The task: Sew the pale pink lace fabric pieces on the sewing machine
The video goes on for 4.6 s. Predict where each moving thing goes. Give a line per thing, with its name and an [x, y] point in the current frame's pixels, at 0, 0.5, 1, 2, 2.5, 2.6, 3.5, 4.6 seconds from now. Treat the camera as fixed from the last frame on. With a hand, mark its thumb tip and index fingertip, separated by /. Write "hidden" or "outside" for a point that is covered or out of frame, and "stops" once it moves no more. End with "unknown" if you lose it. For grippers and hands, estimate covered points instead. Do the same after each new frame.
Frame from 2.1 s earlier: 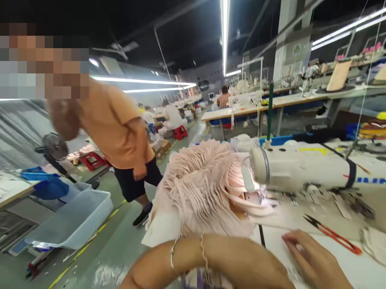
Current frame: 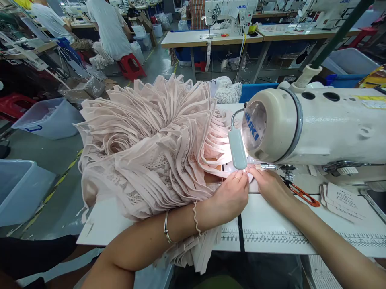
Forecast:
left hand: [243, 187]/[248, 178] [249, 187]/[246, 184] [247, 172]/[243, 170] [242, 183]/[246, 178] [243, 187]/[246, 182] [242, 186]/[245, 183] [243, 183]/[247, 174] [235, 174]/[233, 178]
right hand: [254, 175]/[243, 170] [263, 180]/[246, 171] [260, 179]/[243, 167] [264, 176]/[244, 167] [267, 178]/[245, 168] [267, 178]/[246, 168] [261, 176]/[245, 166] [259, 177]/[242, 171]

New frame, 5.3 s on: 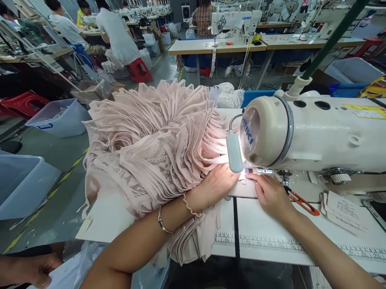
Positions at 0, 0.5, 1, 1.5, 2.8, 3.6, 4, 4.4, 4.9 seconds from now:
left hand: [235, 175]/[236, 178] [237, 183]/[236, 187] [236, 185]/[233, 193] [234, 179]/[234, 188] [231, 180]/[241, 181] [234, 171]/[236, 175] [235, 174]/[233, 172] [238, 175]/[235, 174] [239, 178]/[238, 171]
right hand: [259, 182]/[246, 177] [248, 183]/[247, 183] [250, 180]/[249, 187] [252, 184]/[245, 184] [258, 185]/[243, 183] [259, 184]/[242, 173] [258, 180]/[247, 172] [258, 180]/[246, 176] [259, 181]/[243, 171]

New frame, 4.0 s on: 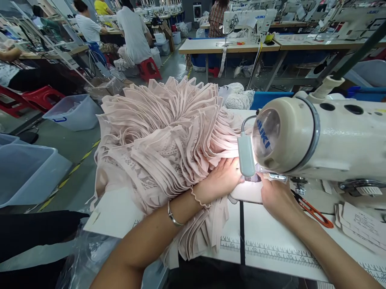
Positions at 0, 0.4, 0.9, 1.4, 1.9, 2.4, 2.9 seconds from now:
pale pink lace fabric piece: [247, 191] [248, 191] [249, 191] [248, 191] [248, 191] [248, 191] [236, 189]
left hand: [243, 177]/[240, 175] [245, 178]/[243, 177] [247, 182]/[246, 174] [246, 180]/[244, 172] [246, 181]/[246, 171] [243, 173]/[243, 168] [228, 192]/[224, 188]
right hand: [266, 185]/[254, 176] [266, 185]/[253, 180] [267, 186]/[250, 174] [265, 189]/[250, 174] [265, 188]/[249, 174] [260, 182]/[251, 172] [246, 190]/[239, 187]

